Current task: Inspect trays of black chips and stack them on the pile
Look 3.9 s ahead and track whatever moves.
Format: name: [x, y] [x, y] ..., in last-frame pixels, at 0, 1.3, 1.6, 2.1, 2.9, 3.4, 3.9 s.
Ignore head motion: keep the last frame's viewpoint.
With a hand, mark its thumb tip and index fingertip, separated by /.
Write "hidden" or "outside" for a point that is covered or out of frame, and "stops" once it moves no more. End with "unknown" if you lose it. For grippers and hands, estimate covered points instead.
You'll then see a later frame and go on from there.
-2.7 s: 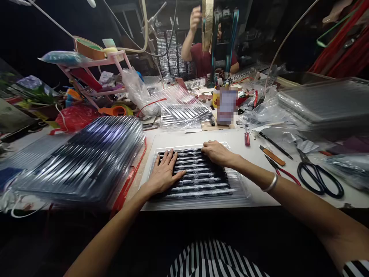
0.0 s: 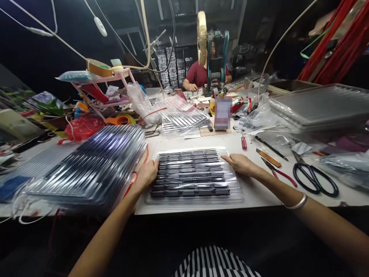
clear ribbed plastic tray cover: [192, 172] [194, 175] [191, 175] [193, 172] [195, 173] [199, 173] [176, 149]
right hand: [222, 155]/[229, 164] [212, 176]/[208, 159] [213, 179]/[209, 162] [231, 173]/[227, 162] [236, 175]/[229, 166] [243, 182]/[237, 172] [240, 186]/[226, 175]

